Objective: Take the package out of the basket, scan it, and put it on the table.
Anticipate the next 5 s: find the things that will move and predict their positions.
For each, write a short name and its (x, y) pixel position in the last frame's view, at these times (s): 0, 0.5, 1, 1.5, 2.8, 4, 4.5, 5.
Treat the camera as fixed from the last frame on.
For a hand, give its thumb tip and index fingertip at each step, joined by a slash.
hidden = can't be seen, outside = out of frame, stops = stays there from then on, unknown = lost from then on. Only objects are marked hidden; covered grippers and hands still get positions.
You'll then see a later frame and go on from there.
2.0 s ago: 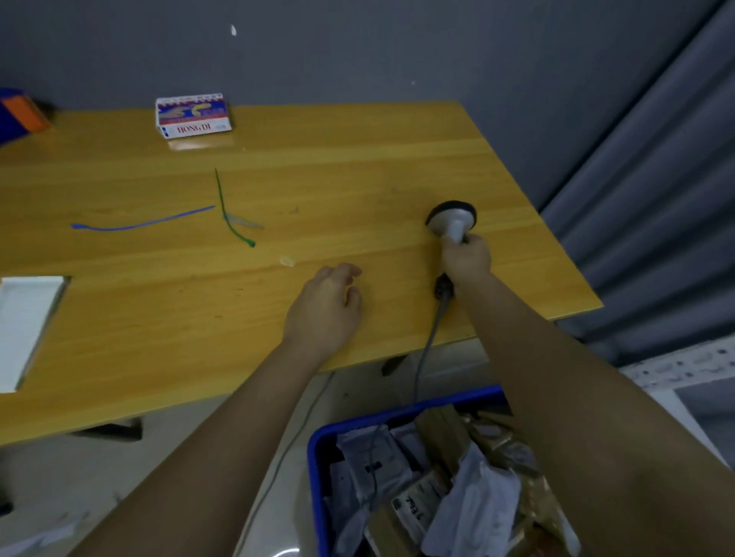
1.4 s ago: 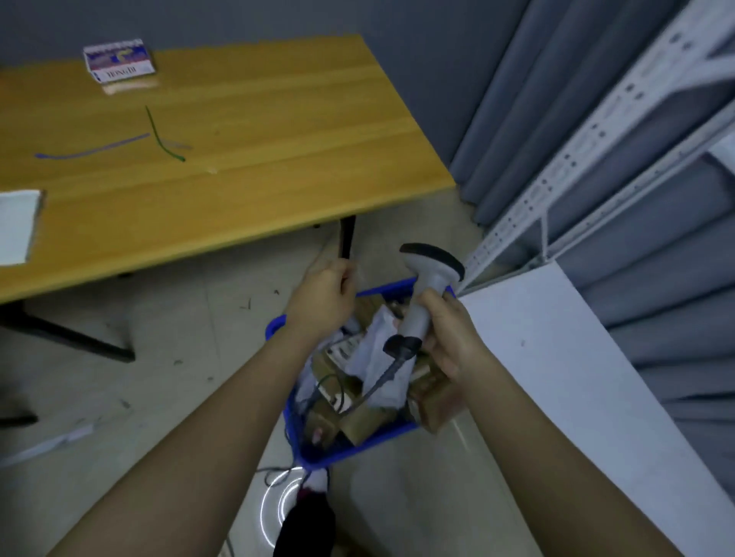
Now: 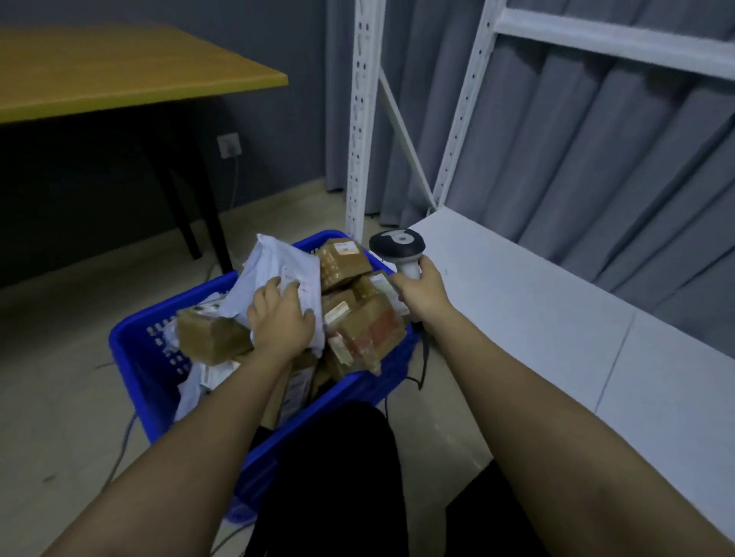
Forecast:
gray and black barcode scanner: (405, 262) (391, 275) (425, 260) (658, 252) (685, 280) (507, 249) (490, 257) (459, 292)
white plastic mailer bag: (279, 287) (283, 294) (301, 268) (519, 198) (533, 221) (448, 220) stops
left hand: (308, 311)/(293, 284) (281, 300)/(265, 304) (276, 275)/(274, 284) (489, 237)/(484, 244) (527, 232)/(503, 225) (451, 245)/(448, 231) (421, 261)/(419, 255) (385, 305)/(364, 285)
right hand: (389, 276)/(399, 260) (376, 282)/(382, 273) (402, 266)/(409, 259) (601, 247)/(636, 236) (634, 268)/(640, 279) (493, 244)/(495, 249) (473, 259)/(475, 264) (440, 295)/(446, 297)

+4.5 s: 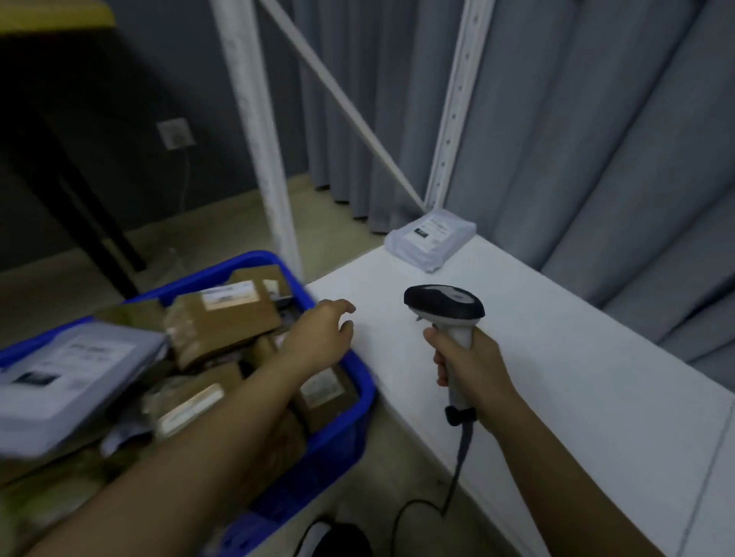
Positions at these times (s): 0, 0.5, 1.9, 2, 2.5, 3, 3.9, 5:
gray and black barcode scanner: (454, 334) (384, 403) (622, 449) (628, 448) (613, 451) (614, 440) (593, 421) (591, 485)
brown box with red tape: (270, 450) (250, 445) (476, 379) (477, 385) (471, 379) (459, 385) (458, 409) (412, 364)
left hand: (349, 321)/(353, 306) (262, 407)/(243, 363) (445, 367)/(400, 321) (444, 371)/(412, 349) (424, 392)/(402, 336) (405, 373)/(381, 330) (424, 425)/(412, 412) (400, 381)/(386, 372)
right hand: (426, 330)/(432, 339) (353, 403)/(364, 408) (573, 418)/(588, 401) (572, 422)/(589, 400) (583, 420)/(577, 390) (554, 418)/(584, 396) (540, 405)/(558, 379) (520, 467)/(533, 471)

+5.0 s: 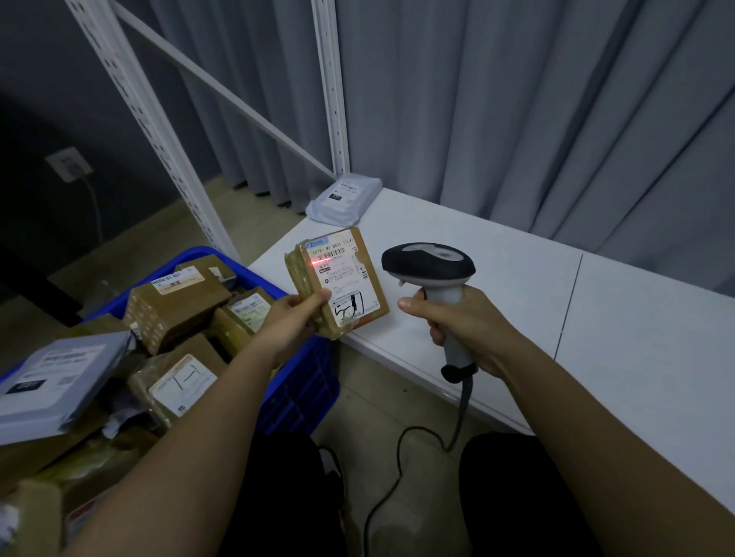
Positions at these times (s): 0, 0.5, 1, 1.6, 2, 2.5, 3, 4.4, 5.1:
gray and black barcode scanner: (441, 295) (469, 280) (449, 265) (436, 258) (407, 261) (291, 307) (288, 293) (436, 257) (513, 294)
brown box with red tape: (336, 281) (388, 266) (383, 241) (379, 199) stops
brown cardboard box with white print: (176, 303) (176, 303) (176, 303) (176, 303) (176, 303) (187, 295) (188, 292) (356, 245) (381, 278)
left hand: (328, 292)/(320, 295) (369, 257)/(360, 259) (393, 284)/(386, 257) (390, 233)/(378, 215) (356, 252)/(352, 241) (181, 313)/(147, 281) (184, 321)/(126, 286) (324, 247)/(303, 241) (366, 280)/(336, 255)
right hand: (399, 299)/(413, 303) (442, 270)/(453, 277) (425, 256)/(436, 264) (414, 249)/(424, 255) (384, 252)/(394, 256) (262, 314)/(275, 310) (262, 301)/(274, 299) (400, 258)/(407, 254) (472, 294)/(492, 303)

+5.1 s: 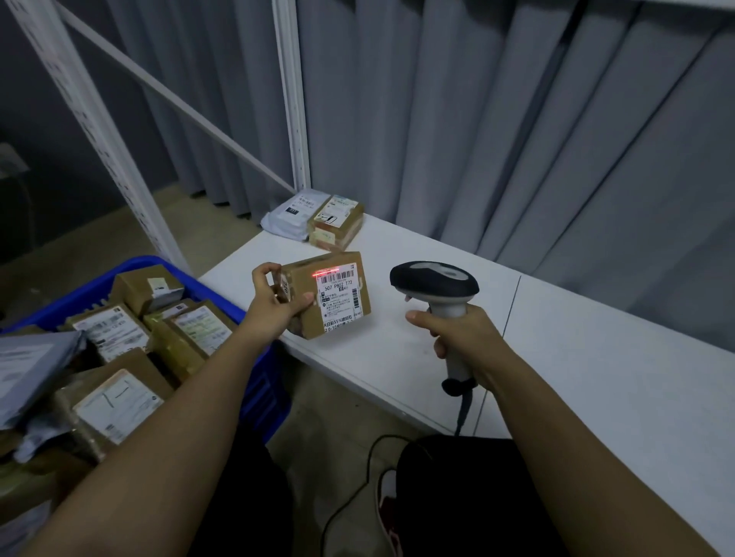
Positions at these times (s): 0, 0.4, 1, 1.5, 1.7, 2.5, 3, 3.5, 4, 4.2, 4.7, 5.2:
gray and black barcode scanner: (444, 311) (449, 313) (436, 291) (383, 267) (338, 264) (295, 241) (270, 223) (260, 224) (300, 222) (310, 226) (307, 242) (194, 352)
brown cardboard box with white print: (326, 294) (325, 293) (346, 287) (357, 244) (357, 244) (373, 227) (378, 225) (378, 225) (378, 225) (375, 218) (379, 223) (379, 223)
left hand: (312, 295)/(284, 270) (310, 292)/(281, 269) (326, 280)/(304, 285) (350, 261)/(352, 265) (349, 261)/(349, 262) (302, 239)/(303, 240) (278, 222)/(278, 219) (268, 222)/(268, 222) (308, 222)/(309, 221) (318, 226)/(318, 225) (322, 239)/(324, 233) (49, 426)/(83, 376)
right hand: (408, 311)/(427, 320) (413, 314)/(429, 321) (418, 281)/(429, 286) (387, 270)/(375, 270) (347, 262)/(337, 258) (373, 258)/(374, 236) (323, 227)/(322, 210) (291, 229)/(289, 215) (368, 234)/(385, 227) (364, 235)/(375, 227) (314, 262)/(303, 240) (153, 375)/(169, 355)

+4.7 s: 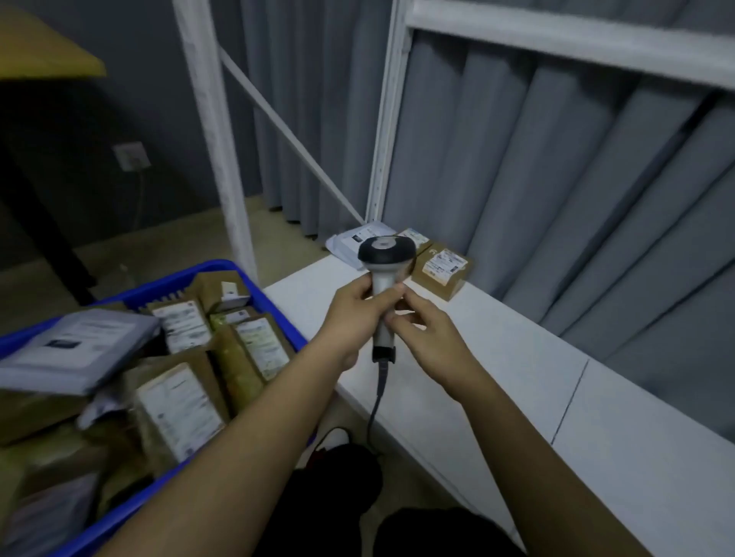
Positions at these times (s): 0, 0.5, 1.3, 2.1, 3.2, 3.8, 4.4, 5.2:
gray and black barcode scanner: (385, 286) (279, 383) (165, 377) (326, 323) (510, 371) (520, 378) (519, 383) (392, 310)
taped brown box with red-marked label: (46, 505) (46, 505) (43, 490) (231, 324) (392, 318) (397, 319) (446, 348) (445, 338)
left hand: (400, 286)/(402, 280) (151, 429)/(184, 384) (29, 521)/outside (198, 323)/(189, 312) (391, 341)/(368, 298) (395, 342)/(373, 301) (426, 347)/(424, 339) (394, 321)/(389, 302)
right hand: (388, 307)/(381, 283) (238, 397)/(256, 380) (135, 398)/(163, 366) (292, 317)/(311, 318) (472, 358)/(485, 370) (483, 365)/(495, 375) (499, 374)/(500, 379) (444, 397)/(446, 362)

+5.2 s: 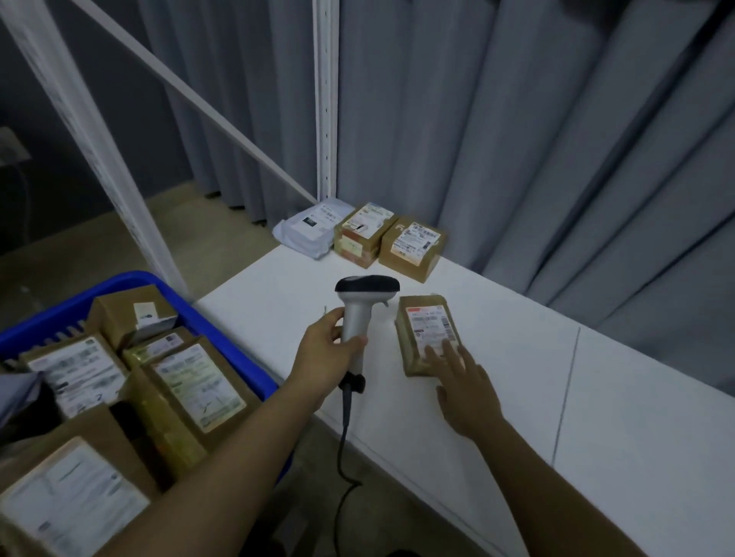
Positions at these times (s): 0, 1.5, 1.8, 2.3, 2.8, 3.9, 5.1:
gray and black barcode scanner: (359, 318) (142, 504) (92, 545) (126, 473) (184, 377) (398, 491) (536, 365)
taped brown box with red-marked label: (427, 333) (453, 272) stops
white plastic mailer bag: outside outside outside outside (54, 319) (226, 299) (363, 346)
left hand: (363, 333)/(354, 308) outside/(152, 483) outside outside outside (111, 431)/(106, 400) (343, 377)/(330, 361)
right hand: (435, 405)/(432, 362) (114, 524)/(123, 472) outside (96, 494)/(115, 476) (100, 372)/(153, 351) (301, 515)/(349, 455) (503, 354)/(509, 358)

